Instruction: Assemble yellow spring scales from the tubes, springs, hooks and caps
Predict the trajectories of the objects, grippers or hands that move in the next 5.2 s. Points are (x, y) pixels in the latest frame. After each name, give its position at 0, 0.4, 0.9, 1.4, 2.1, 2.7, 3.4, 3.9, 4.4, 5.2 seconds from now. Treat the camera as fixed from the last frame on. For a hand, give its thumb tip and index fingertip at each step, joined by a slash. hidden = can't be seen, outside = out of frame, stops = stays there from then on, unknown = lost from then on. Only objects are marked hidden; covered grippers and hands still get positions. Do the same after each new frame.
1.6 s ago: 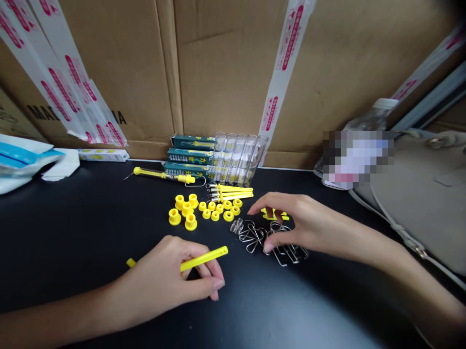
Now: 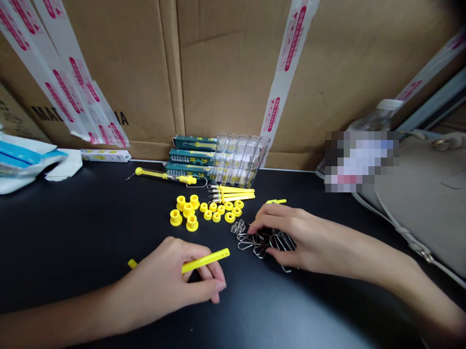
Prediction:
yellow scale rod with metal spring end: (198, 263) (198, 262) (199, 262) (198, 262) (198, 262) (198, 265) (242, 251) (240, 251) (237, 247) (238, 248)
flat yellow pointer clip: (133, 264) (132, 264) (133, 263) (132, 263) (132, 264) (135, 262) (182, 232) stops
bunch of small metal hooks: (253, 241) (254, 245) (255, 246) (254, 247) (253, 247) (253, 250) (257, 250) (259, 250) (265, 250) (264, 252)
left hand: (221, 284)/(218, 296) (218, 285)/(218, 296) (222, 283)/(218, 295) (220, 284)/(218, 295) (220, 283)/(219, 295) (217, 281)/(215, 292) (265, 279)/(243, 241) (247, 262)/(242, 247) (239, 256)/(233, 255) (237, 256)/(231, 261)
right hand: (269, 248)/(251, 236) (265, 249)/(255, 239) (272, 245)/(260, 245) (267, 250)/(259, 245) (264, 254)/(255, 244) (265, 256)/(257, 247) (267, 259)/(264, 251) (269, 251)/(269, 256) (285, 248)/(281, 251) (272, 247)/(265, 237)

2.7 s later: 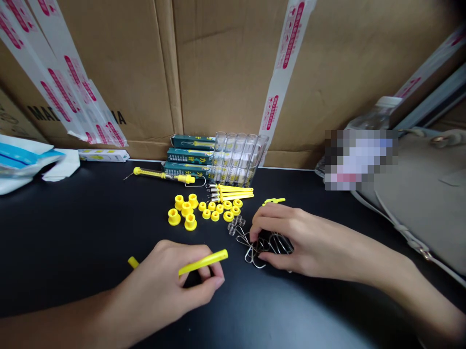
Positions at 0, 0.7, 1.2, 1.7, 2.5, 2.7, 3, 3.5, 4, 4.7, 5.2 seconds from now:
yellow scale rod with metal spring end: (197, 265) (240, 250) (239, 250) (235, 246) (236, 247) (236, 247) (236, 247) (236, 247) (235, 249) (241, 265) (243, 269)
flat yellow pointer clip: (133, 262) (181, 232) (181, 231) (181, 231) (181, 232) (181, 232) (181, 232) (181, 231) (183, 230) stops
bunch of small metal hooks: (252, 249) (257, 249) (258, 249) (265, 249) (264, 251) (264, 251) (263, 250) (261, 249) (262, 248) (261, 244) (260, 244)
left hand: (215, 280)/(213, 292) (264, 278)/(242, 240) (246, 261)/(241, 246) (237, 255)/(231, 254) (235, 255)/(229, 260) (236, 255)/(230, 260) (236, 254)/(230, 260) (237, 255)/(229, 261) (241, 254)/(238, 252) (243, 260)/(250, 261) (253, 271)/(254, 262)
right hand: (263, 255)/(256, 246) (266, 257)/(262, 250) (268, 250)/(268, 255) (283, 247)/(280, 249) (271, 246)/(264, 236) (266, 244)/(263, 228) (260, 219)/(253, 212) (266, 244)/(262, 243) (264, 247)/(259, 243) (263, 234)/(265, 235) (260, 235)/(257, 232)

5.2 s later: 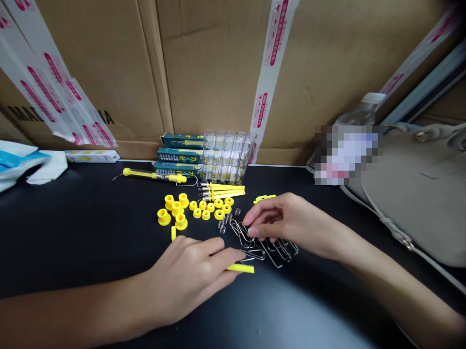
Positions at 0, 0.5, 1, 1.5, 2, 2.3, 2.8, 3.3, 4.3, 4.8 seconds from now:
yellow scale rod with metal spring end: (232, 267) (231, 264) (230, 260) (231, 263) (232, 266) (226, 253) (232, 263) (237, 275) (232, 276) (207, 271)
flat yellow pointer clip: (173, 233) (173, 233) (173, 233) (173, 233) (172, 233) (173, 230) (172, 233) (173, 235) (170, 237) (159, 243)
bunch of small metal hooks: (248, 241) (247, 243) (244, 241) (243, 238) (242, 235) (240, 236) (242, 236) (245, 244) stops
small metal coil spring: (237, 211) (237, 211) (237, 211) (237, 211) (237, 211) (237, 211) (237, 211) (237, 211) (235, 212) (230, 225)
left hand: (241, 269)/(243, 259) (241, 269)/(238, 264) (240, 266)/(243, 251) (239, 265)/(242, 260) (242, 269)/(237, 265) (235, 255)/(232, 255) (231, 260)/(240, 257) (227, 269)/(241, 268) (227, 269)/(235, 265) (210, 268)/(217, 259)
right hand: (248, 232)/(246, 230) (249, 234)/(252, 232) (259, 259)/(253, 256) (266, 254)/(261, 263) (259, 229)/(261, 237) (250, 232)/(254, 239) (259, 218)/(239, 220) (256, 229)/(243, 238) (241, 214)/(237, 211) (236, 225)/(231, 218)

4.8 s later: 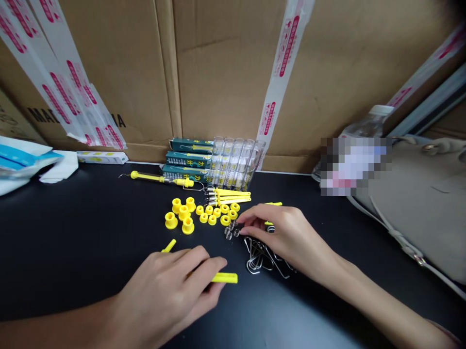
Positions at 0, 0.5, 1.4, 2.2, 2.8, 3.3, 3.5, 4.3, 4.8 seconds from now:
yellow scale rod with metal spring end: (216, 277) (212, 248) (210, 259) (205, 259) (214, 270) (210, 255) (207, 264) (210, 257) (203, 277)
flat yellow pointer clip: (169, 246) hidden hidden hidden hidden hidden hidden (168, 244) (166, 234)
yellow ring cap: hidden hidden (197, 261) (222, 257) (244, 215) (239, 217) stops
left hand: (220, 275)/(225, 266) (195, 260)/(218, 235) (197, 263)/(211, 227) (194, 254)/(199, 260) (201, 269)/(208, 267) (193, 258)/(211, 248) (196, 263)/(210, 241) (194, 250)/(189, 230) (191, 240)/(196, 237)
right hand: (243, 231)/(237, 224) (242, 231)/(236, 228) (222, 260)/(218, 268) (217, 266)/(210, 260) (247, 216)/(242, 210) (233, 236)/(231, 227) (215, 270)/(210, 273) (222, 270)/(207, 273) (201, 291)/(201, 289)

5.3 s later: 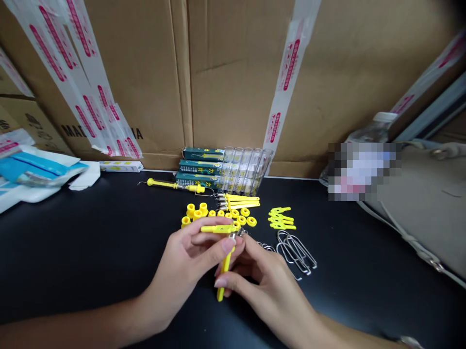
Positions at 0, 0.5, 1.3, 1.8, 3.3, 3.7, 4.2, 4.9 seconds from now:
yellow scale rod with metal spring end: (226, 264) (226, 271) (222, 253) (219, 265) (223, 268) (219, 265) (216, 264) (209, 251)
flat yellow pointer clip: (219, 229) (245, 242) (247, 256) (245, 259) (239, 251) (238, 250) (238, 250) (258, 238)
left hand: (236, 239)/(230, 221) (247, 251)/(243, 260) (231, 257)/(231, 268) (233, 264)/(234, 266) (236, 265)/(231, 278) (231, 263)/(225, 278) (231, 260)/(228, 276) (223, 247)/(218, 262)
right hand: (211, 276)/(226, 270) (261, 262)/(248, 237) (248, 252)/(246, 250) (246, 257)/(246, 260) (252, 258)/(235, 250) (247, 264)/(231, 252) (251, 259)/(237, 255) (265, 236)/(257, 248)

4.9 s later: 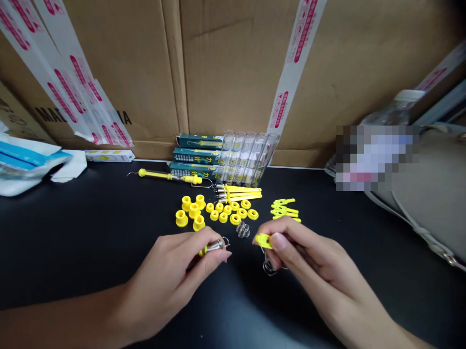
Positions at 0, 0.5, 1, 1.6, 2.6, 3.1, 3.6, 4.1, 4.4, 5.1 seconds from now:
yellow scale rod with metal spring end: (205, 250) (210, 262) (212, 262) (213, 263) (203, 237) (203, 241) (239, 185) stops
flat yellow pointer clip: (264, 240) (273, 198) (281, 201) (280, 201) (286, 202) stops
left hand: (220, 246)/(215, 263) (224, 261)/(226, 270) (223, 262)/(226, 270) (226, 264)/(226, 274) (206, 238)/(222, 231) (205, 243)/(202, 236) (191, 224)/(197, 247) (199, 229)/(212, 245) (193, 232)/(215, 246) (221, 254)/(224, 244)
right hand: (271, 235)/(260, 248) (274, 200)/(267, 202) (286, 199)/(281, 199) (281, 196)/(276, 199) (214, 285)/(214, 253) (230, 251)/(230, 245) (263, 184)/(253, 186) (264, 181)/(253, 185) (266, 182)/(255, 182) (221, 280)/(205, 271)

